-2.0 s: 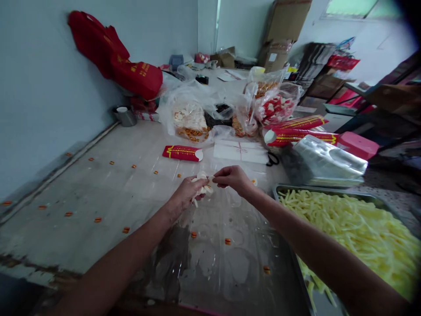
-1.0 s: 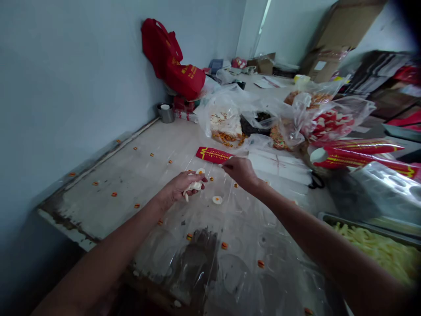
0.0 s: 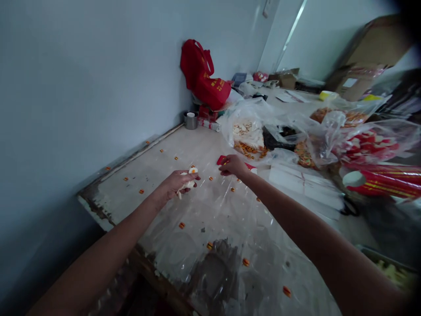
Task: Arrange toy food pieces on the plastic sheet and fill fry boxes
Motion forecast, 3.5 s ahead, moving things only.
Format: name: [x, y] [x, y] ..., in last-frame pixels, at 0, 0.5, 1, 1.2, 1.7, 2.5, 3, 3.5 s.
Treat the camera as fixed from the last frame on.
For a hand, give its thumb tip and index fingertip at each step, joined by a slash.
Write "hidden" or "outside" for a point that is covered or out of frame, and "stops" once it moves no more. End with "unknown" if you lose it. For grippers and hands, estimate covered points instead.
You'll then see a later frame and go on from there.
handful of toy fried eggs: [189, 181] [194, 177] [174, 173] [177, 171] [169, 171] [148, 171] [150, 175] [132, 165]
left hand: [200, 174]/[199, 179] [209, 173]/[206, 176] [180, 165]/[187, 160] [183, 167]/[184, 156] [178, 158]/[175, 164] [154, 161]/[157, 162] [158, 165]/[159, 168] [137, 157]/[138, 159]
right hand: [218, 170]/[221, 167] [201, 171]/[203, 172] [199, 159]/[203, 158] [192, 156]/[198, 160] [190, 150]/[189, 149] [177, 174]/[172, 175] [163, 164]/[166, 163] [165, 142]/[169, 141]

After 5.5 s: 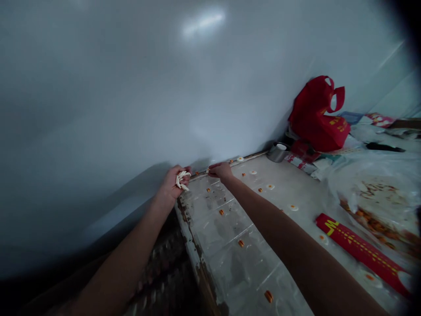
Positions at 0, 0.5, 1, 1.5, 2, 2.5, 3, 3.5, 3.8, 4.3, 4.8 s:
handful of toy fried eggs: [182, 180] [191, 182] [205, 191] [206, 181] [197, 187] [209, 200] [217, 207] [228, 217] [238, 230] [252, 232] [301, 281]
toy fried egg: hidden hidden hidden hidden hidden hidden hidden hidden hidden [308, 292] [289, 280]
toy fried egg: hidden hidden hidden hidden hidden hidden [228, 206] [259, 239] [259, 234] stops
toy fried egg: hidden hidden hidden hidden [205, 179] [230, 196] [235, 207] stops
left hand: [185, 171]/[188, 168] [194, 173]/[191, 175] [216, 182]/[213, 183] [214, 169]/[209, 173] [206, 179]/[201, 182] [215, 186]/[216, 192] [229, 206]/[226, 198] [239, 212]/[241, 213] [254, 227]/[247, 231] [266, 228]/[271, 230] [318, 287]/[325, 263]
right hand: [207, 172]/[211, 170] [197, 188]/[196, 185] [215, 181]/[216, 180] [222, 172]/[221, 170] unknown

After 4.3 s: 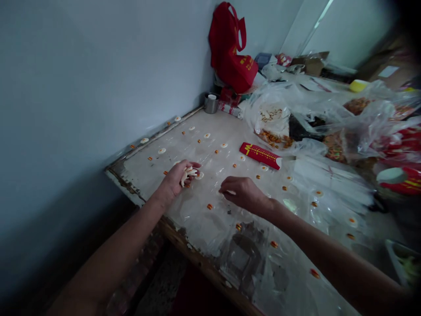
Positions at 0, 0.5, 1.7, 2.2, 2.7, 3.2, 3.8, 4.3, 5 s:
handful of toy fried eggs: [188, 175] [214, 187] [218, 227] [253, 228] [271, 245] [287, 243] [339, 254] [327, 242] [341, 254]
toy fried egg: hidden hidden hidden hidden hidden hidden hidden [341, 263] [350, 265]
toy fried egg: [230, 192] [221, 193] stops
left hand: [197, 167]/[202, 167] [222, 184]/[228, 170] [234, 221]/[218, 215] [272, 224]/[256, 216] [288, 241]/[282, 231] [316, 258]/[294, 237] [383, 268]/[345, 248] [352, 256]/[322, 243] [348, 255]/[353, 253]
right hand: [225, 190]/[219, 192] [241, 189]/[232, 183] [251, 211]/[255, 208] [266, 216]/[261, 214] [295, 237]/[299, 235] [307, 243]/[298, 242] [369, 271]/[357, 261] [353, 266]/[341, 268] [395, 288]/[393, 283]

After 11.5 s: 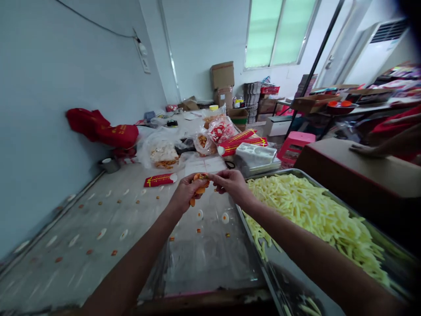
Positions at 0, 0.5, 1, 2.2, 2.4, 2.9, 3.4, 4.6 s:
handful of orange toy pizzas: [199, 186] [207, 215] [204, 233] [198, 240] [202, 240] [209, 235] [194, 201] [211, 185]
orange toy pizza: hidden hidden hidden [218, 230] [215, 228] [218, 234] [221, 185] hidden
left hand: [207, 179]/[206, 177] [216, 212]/[214, 207] [216, 233]/[213, 223] [211, 236]/[207, 236] [214, 233]/[213, 234] [216, 233]/[214, 237] [203, 196]/[201, 199] [216, 183]/[214, 184]
right hand: [210, 174]/[212, 182] [219, 212]/[219, 207] unknown

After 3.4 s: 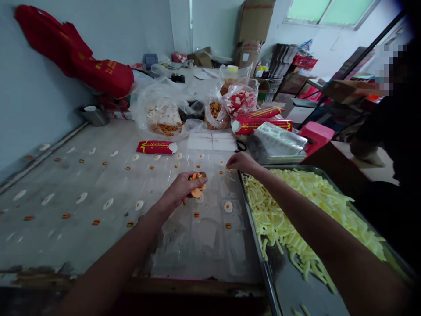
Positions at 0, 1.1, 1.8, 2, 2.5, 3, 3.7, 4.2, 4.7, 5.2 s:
handful of orange toy pizzas: [197, 183] [219, 167] [199, 164] [200, 167] [176, 159] [173, 161] [146, 170] [154, 166] [126, 164] [100, 154]
orange toy pizza: hidden hidden hidden hidden [207, 159] hidden hidden hidden [199, 164] hidden
left hand: [210, 180]/[205, 182] [226, 165]/[223, 166] [209, 162]/[205, 164] [211, 166]/[208, 166] [183, 150]/[181, 152] [182, 158]/[181, 155] [155, 166]/[152, 168] [165, 162]/[160, 163] [133, 164]/[133, 159] [109, 153]/[109, 148]
right hand: [229, 166]/[228, 167] [223, 166]/[226, 163] [229, 168]/[226, 169] [219, 159]/[219, 159] [205, 158]/[207, 156] [183, 154]/[187, 161] [181, 166]/[184, 165] [161, 158]/[164, 162] [164, 165]/[158, 168] [120, 156]/[124, 156]

